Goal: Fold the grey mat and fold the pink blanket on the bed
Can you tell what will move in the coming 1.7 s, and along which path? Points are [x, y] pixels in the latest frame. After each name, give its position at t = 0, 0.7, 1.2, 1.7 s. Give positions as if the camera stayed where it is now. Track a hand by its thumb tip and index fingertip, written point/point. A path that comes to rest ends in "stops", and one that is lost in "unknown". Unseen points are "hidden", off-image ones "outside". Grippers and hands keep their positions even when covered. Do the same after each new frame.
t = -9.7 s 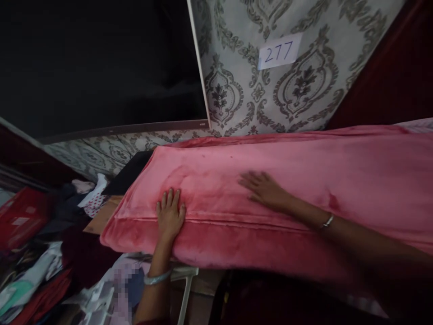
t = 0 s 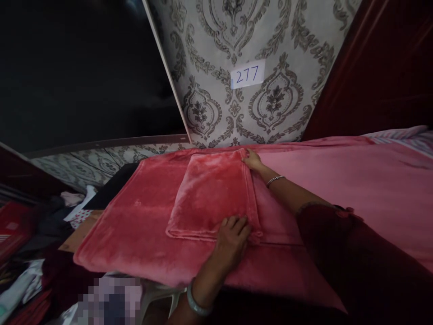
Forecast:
left hand: [246, 235]/[252, 227] [220, 226]/[220, 211] [195, 206]/[200, 196] [208, 167]/[205, 160]
right hand: [242, 160]/[243, 150] [229, 197]/[227, 177] [220, 226]/[211, 205] [220, 240]/[206, 216]

